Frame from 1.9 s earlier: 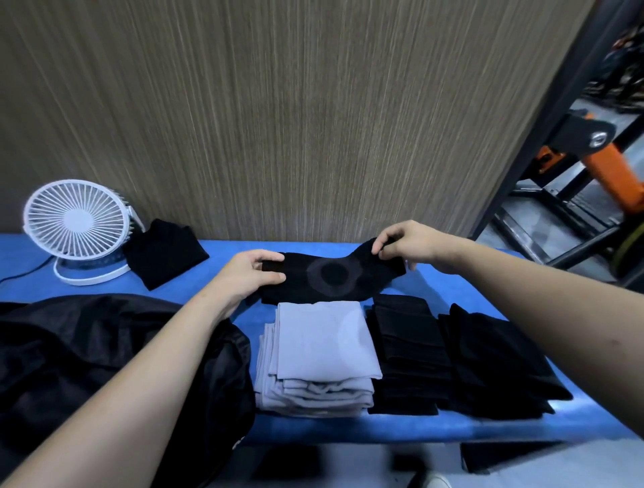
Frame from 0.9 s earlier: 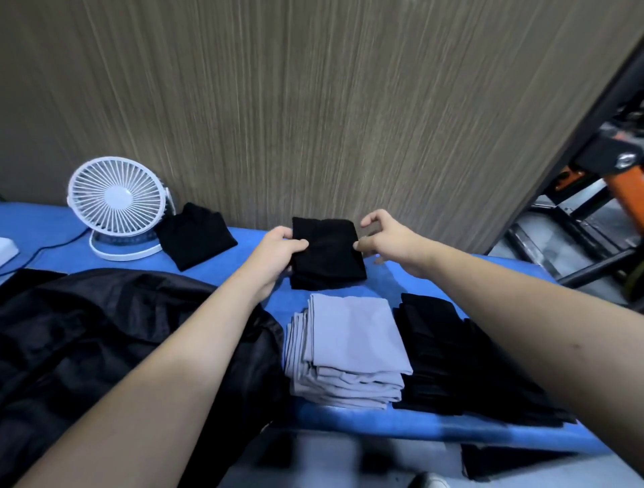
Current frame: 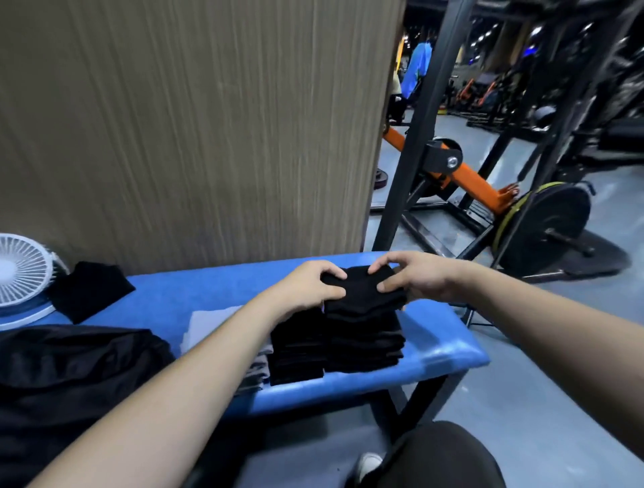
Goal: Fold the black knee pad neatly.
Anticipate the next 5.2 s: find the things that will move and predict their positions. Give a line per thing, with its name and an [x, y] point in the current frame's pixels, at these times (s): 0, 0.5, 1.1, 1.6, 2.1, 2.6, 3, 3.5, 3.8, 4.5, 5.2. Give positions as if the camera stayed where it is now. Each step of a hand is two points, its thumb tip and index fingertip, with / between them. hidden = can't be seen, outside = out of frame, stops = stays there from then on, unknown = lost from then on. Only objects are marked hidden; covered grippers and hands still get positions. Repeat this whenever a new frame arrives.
black knee pad with gray ring: [362, 293] [366, 317] [360, 322] stops
black knee pad with gray ring: [90, 290] [90, 290] [90, 290] [89, 284] [109, 284] [158, 245] [238, 259] [264, 281] [275, 281] [253, 286] [247, 285]
left hand: [344, 289]/[346, 276] [348, 305]/[353, 295] [260, 265]/[264, 261] [88, 306]/[72, 296] [107, 284]/[92, 282] [159, 241]/[165, 243] [241, 260]/[232, 254] [226, 285]/[222, 257] [221, 290]/[228, 286] [236, 285]/[235, 279] [240, 278]/[222, 269]
right hand: [381, 291]/[372, 279] [379, 313]/[373, 299] [306, 279]/[307, 277] [118, 292]/[131, 276] [121, 288]/[123, 277] [166, 263]/[160, 252] [239, 243]/[235, 228] [315, 267]/[297, 255] [325, 265]/[314, 269] [254, 265]/[245, 266] [262, 283]/[266, 260]

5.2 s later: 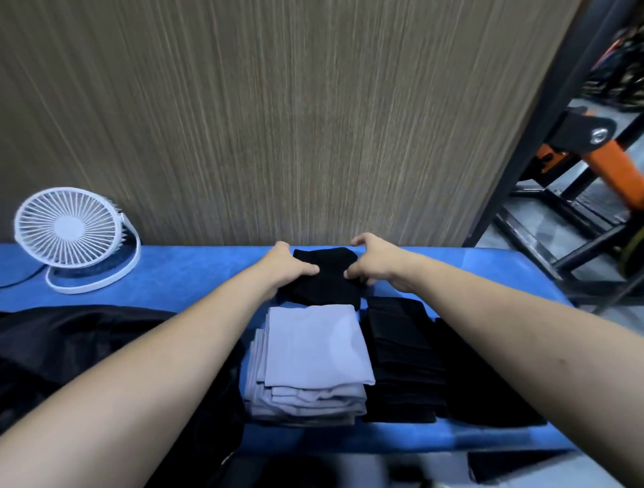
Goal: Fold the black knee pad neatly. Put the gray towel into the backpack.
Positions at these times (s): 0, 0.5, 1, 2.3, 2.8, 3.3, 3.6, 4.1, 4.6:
black knee pad with gray ring: [327, 277] [384, 229] [551, 319] [499, 370] [499, 370] [499, 370] hidden hidden hidden
stack of folded gray towels: [310, 360] [310, 360] [310, 360] [310, 360] [310, 360] [310, 360] [310, 360] [319, 376] [314, 379]
left hand: [319, 266]/[297, 252] [365, 219]/[349, 207] [496, 303]/[507, 260] [485, 362]/[468, 309] [487, 358]/[468, 309] [414, 292]/[416, 284] [250, 345]/[259, 334] [291, 389]/[278, 366] [285, 394]/[274, 370]
right hand: [346, 276]/[350, 247] [414, 230]/[407, 194] [573, 319]/[557, 278] [505, 372]/[478, 320] [497, 367]/[477, 320] [491, 340]/[465, 307] [322, 375]/[320, 322] [305, 374]/[298, 308] [301, 386]/[310, 353]

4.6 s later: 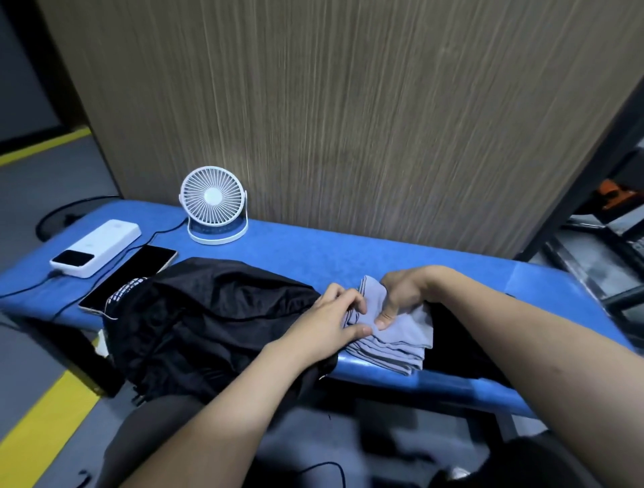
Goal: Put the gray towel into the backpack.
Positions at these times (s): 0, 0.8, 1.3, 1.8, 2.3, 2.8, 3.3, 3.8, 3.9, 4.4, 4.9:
stack of folded gray towels: [387, 330] [380, 323] [390, 290] [382, 256] [284, 179] [287, 249] [300, 252] [301, 250] [296, 253] [302, 269] [327, 266]
black fabric backpack: [211, 327] [229, 324] [270, 272] [275, 273] [281, 278] [281, 284] [288, 282] [290, 281] [291, 283] [298, 290] [302, 287]
left hand: [372, 330]/[365, 313] [304, 300]/[317, 277] [343, 258]/[365, 243] [279, 261]/[291, 250] [273, 281]/[274, 224] [266, 282]/[254, 234] [277, 276]/[275, 230] [300, 265]/[297, 249] [304, 272]/[298, 254] [291, 293]/[281, 251] [287, 296]/[282, 249]
right hand: [379, 331]/[383, 313] [377, 327]/[378, 310] [386, 293]/[384, 287] [385, 258]/[370, 257] [292, 183]/[283, 181] [294, 259]/[299, 261] [307, 268]/[329, 259] [302, 255]/[302, 218] [295, 262]/[294, 227] [289, 289]/[289, 262] [313, 283]/[320, 258]

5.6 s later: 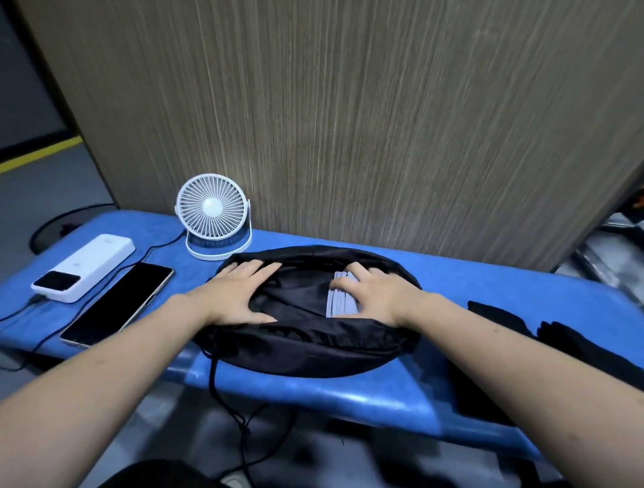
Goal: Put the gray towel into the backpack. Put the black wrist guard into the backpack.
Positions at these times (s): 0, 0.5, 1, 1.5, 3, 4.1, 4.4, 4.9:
stack of folded gray towels: [345, 296] [349, 293] [388, 292] stops
stack of black wrist guards: [488, 372] [488, 372] [488, 372] [508, 379] [476, 443] [290, 267] [310, 285] [290, 292]
black fabric backpack: [307, 314] [313, 312] [312, 315] [312, 315] [312, 315] [312, 315] [319, 324] [313, 324]
left hand: [278, 324]/[276, 262] [287, 305]/[286, 263] [429, 343]/[426, 307] [512, 349]/[499, 322] [506, 390]/[466, 391] [282, 239]/[280, 226] [308, 267]/[309, 256] [280, 279]/[296, 259]
right hand: [332, 318]/[333, 284] [344, 300]/[336, 271] [467, 343]/[460, 282] [516, 445]/[494, 317] outside/[486, 412] [323, 293]/[319, 261] [349, 300]/[339, 300] [282, 310]/[291, 276]

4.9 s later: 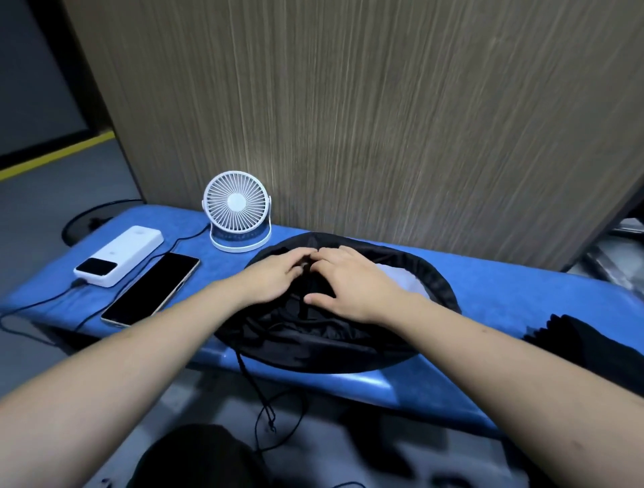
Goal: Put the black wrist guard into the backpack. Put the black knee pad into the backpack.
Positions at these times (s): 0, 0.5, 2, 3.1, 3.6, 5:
stack of black wrist guards: [310, 282] [323, 290] hidden [378, 278] stops
stack of black knee pads: [589, 350] [589, 350] [589, 350] [574, 395] [566, 340] [303, 273]
left hand: [302, 269]/[316, 252] [254, 312]/[281, 285] [436, 301]/[437, 288] [560, 371]/[525, 335] [584, 312]/[527, 328] [288, 273]/[284, 256]
right hand: [305, 297]/[312, 267] [306, 319]/[309, 295] [495, 328]/[476, 291] [578, 386]/[582, 329] [595, 344]/[607, 293] [302, 272]/[324, 227]

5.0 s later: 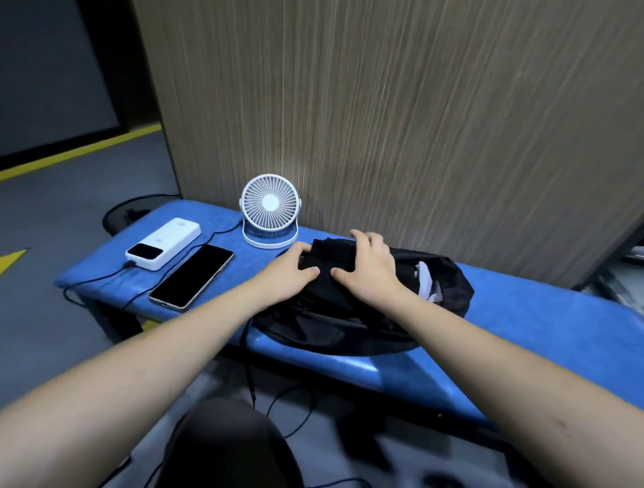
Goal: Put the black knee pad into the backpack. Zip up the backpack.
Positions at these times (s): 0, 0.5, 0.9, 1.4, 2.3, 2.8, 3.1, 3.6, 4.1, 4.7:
stack of black knee pads: [332, 270] [319, 280] [324, 277] [321, 276] [331, 282] [331, 282] hidden hidden hidden hidden
black fabric backpack: [357, 307] [359, 306] [358, 303] [358, 304] [361, 302] stops
left hand: [319, 268]/[315, 253] [312, 299]/[289, 288] [278, 317]/[285, 317] [275, 273]/[301, 275] [309, 290]/[300, 275] [288, 294]/[304, 262] [275, 260]/[301, 244] [307, 309]/[285, 252] [287, 278]/[286, 253] [279, 242]/[266, 260]
right hand: [332, 268]/[353, 229] [312, 297]/[317, 254] [316, 288]/[325, 250] [316, 296]/[319, 253] [346, 329]/[351, 313] [378, 299]/[386, 310] [367, 272]/[376, 261] [332, 249]/[338, 253] [296, 283]/[284, 237] [289, 268]/[308, 252]

